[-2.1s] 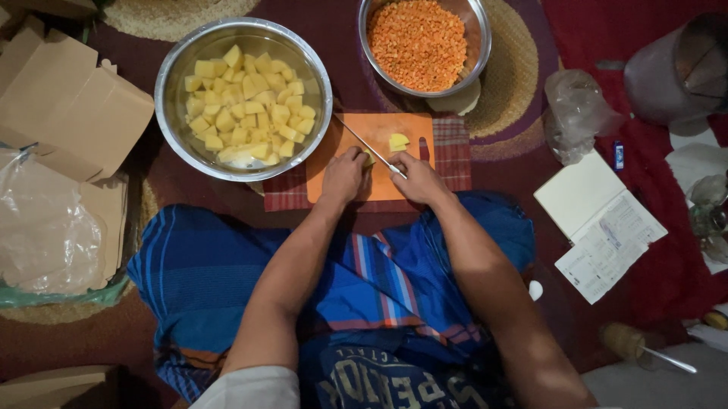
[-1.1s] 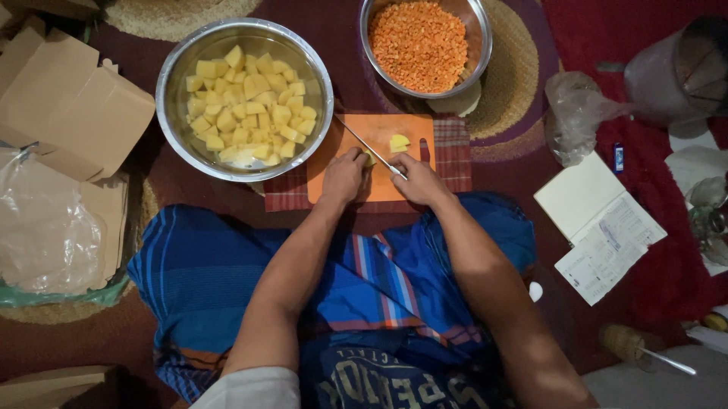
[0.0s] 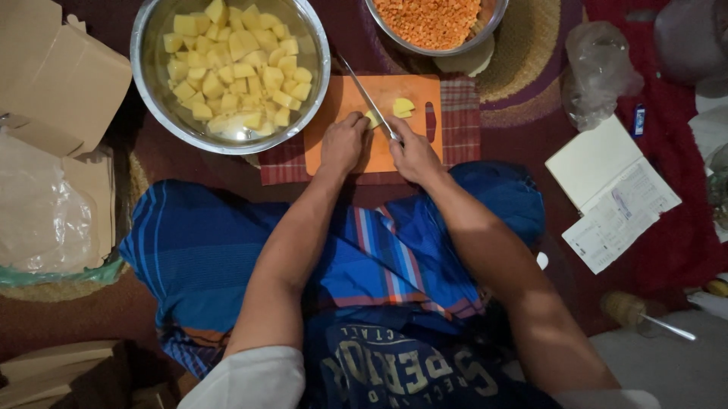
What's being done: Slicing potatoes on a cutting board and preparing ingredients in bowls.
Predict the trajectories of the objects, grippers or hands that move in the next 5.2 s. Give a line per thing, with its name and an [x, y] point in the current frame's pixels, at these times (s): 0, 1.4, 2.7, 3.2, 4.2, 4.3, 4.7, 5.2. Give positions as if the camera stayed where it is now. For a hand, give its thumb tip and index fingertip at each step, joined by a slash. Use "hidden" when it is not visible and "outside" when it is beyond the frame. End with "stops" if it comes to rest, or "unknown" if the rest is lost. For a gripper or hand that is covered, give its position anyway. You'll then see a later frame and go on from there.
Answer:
peeled potato piece: [371, 119] [369, 121] [370, 128] stops
left hand: [371, 133]/[370, 123] [368, 131]/[372, 124] [366, 133]/[376, 129] [366, 135]/[374, 132] [363, 135]/[371, 135] stops

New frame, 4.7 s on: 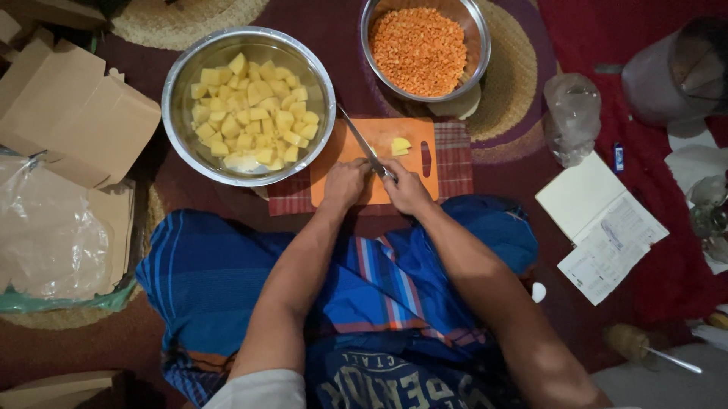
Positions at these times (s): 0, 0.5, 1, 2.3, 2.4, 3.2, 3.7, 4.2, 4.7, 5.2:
kitchen knife with black handle: [372, 156] [372, 152] [374, 153] [373, 159] [372, 159] [382, 148] [392, 144] [388, 146] [386, 149] [377, 160]
left hand: [364, 170]/[374, 171] [365, 172]/[370, 174] [369, 172]/[371, 173] [364, 169]/[369, 173] [363, 168]/[368, 174] [370, 170]/[372, 170] [371, 172]/[390, 161] [375, 173]/[381, 170] [383, 176]/[380, 169] [374, 181]/[367, 169]
right hand: [386, 178]/[377, 161] [384, 172]/[375, 158] [385, 174]/[380, 160] [380, 179]/[373, 160] [381, 179]/[375, 164] [387, 171]/[383, 173] [393, 165]/[392, 155] [391, 171]/[388, 159] [391, 172]/[390, 158] [385, 178]/[383, 168]

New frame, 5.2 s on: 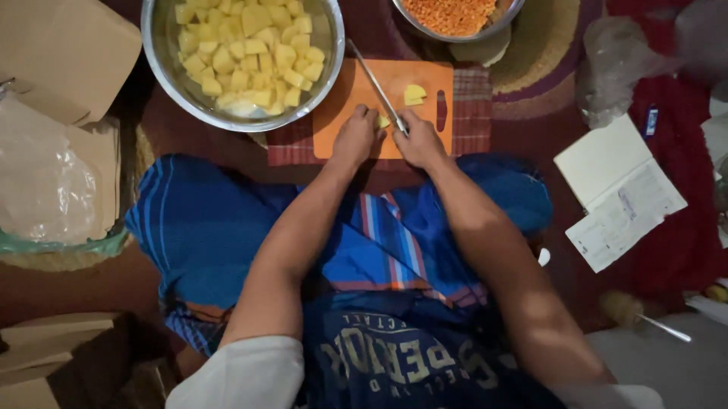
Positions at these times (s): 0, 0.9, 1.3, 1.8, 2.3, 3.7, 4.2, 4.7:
right hand: [396, 130]/[394, 118] [397, 134]/[397, 121] [395, 137]/[396, 126] [390, 134]/[395, 130] [393, 137]/[398, 133] [393, 138]/[397, 132] stops

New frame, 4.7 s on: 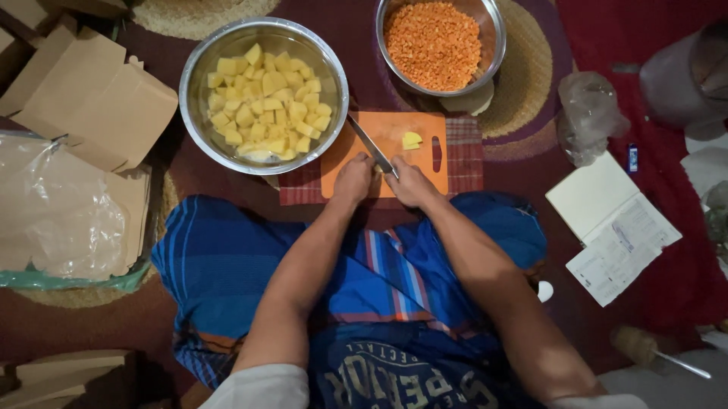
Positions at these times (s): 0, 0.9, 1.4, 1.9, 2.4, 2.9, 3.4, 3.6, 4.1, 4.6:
kitchen knife with black handle: [381, 160] [379, 159] [382, 158] [392, 141] stops
left hand: [379, 173]/[375, 168] [375, 170]/[379, 170] [381, 172]/[376, 168] [387, 166]/[390, 147] [384, 171]/[392, 170] stops
right hand: [387, 178]/[391, 173] [382, 177]/[388, 173] [386, 177]/[389, 169] [396, 165]/[398, 153] [397, 164]/[400, 153] [397, 165]/[399, 154] [397, 167]/[399, 155] [396, 167]/[397, 155] [398, 165]/[399, 153] [396, 163]/[395, 143]

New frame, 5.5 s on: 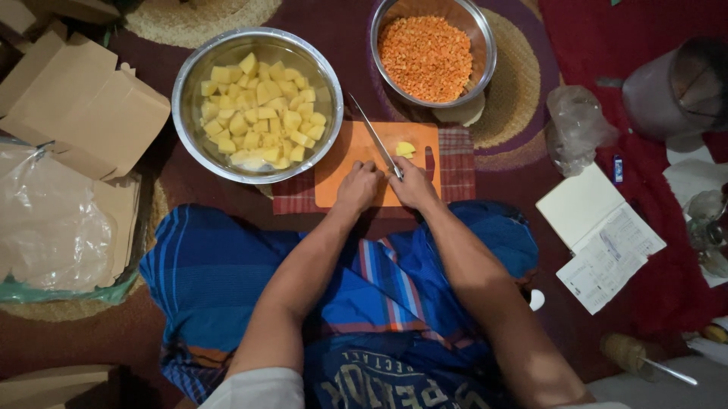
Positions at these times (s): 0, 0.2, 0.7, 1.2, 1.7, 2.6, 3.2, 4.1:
kitchen knife with black handle: [384, 152] [385, 152] [385, 152] [386, 153] [387, 154] [386, 154] [383, 156] [381, 170]
left hand: [375, 180]/[383, 180] [375, 179]/[382, 179] [380, 180]/[381, 180] [382, 178]/[383, 175] [302, 113]/[306, 106] [298, 131]/[299, 117] [369, 175]/[370, 169] [377, 191]/[375, 179]
right hand: [391, 176]/[389, 160] [391, 176]/[389, 161] [390, 176]/[388, 162] [390, 176]/[389, 161] [392, 174]/[389, 163] [392, 175]/[389, 161] [390, 177]/[393, 180] [385, 189]/[382, 190]

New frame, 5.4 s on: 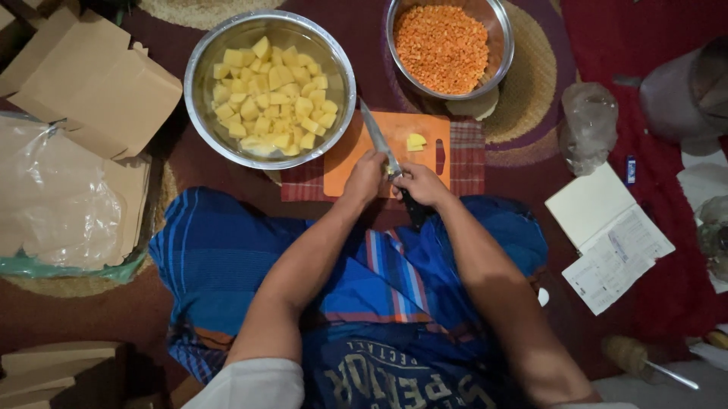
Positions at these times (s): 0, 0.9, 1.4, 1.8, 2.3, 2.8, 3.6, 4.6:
kitchen knife with black handle: [389, 161] [325, 122] [333, 119] [343, 124] [327, 93] [400, 125] [443, 128] [442, 129]
left hand: [386, 175]/[387, 163] [309, 110]/[300, 106] [330, 122]/[324, 91] [305, 112]/[298, 114] [327, 139]/[349, 104] [309, 123]/[300, 92] [297, 115]/[300, 115] [303, 124]/[298, 117]
right hand: [394, 182]/[389, 178] [331, 134]/[331, 124] [341, 131]/[337, 123] [345, 143]/[348, 123] [345, 144]/[356, 126] [415, 157]/[423, 133] [448, 164]/[457, 149] [447, 165]/[457, 150]

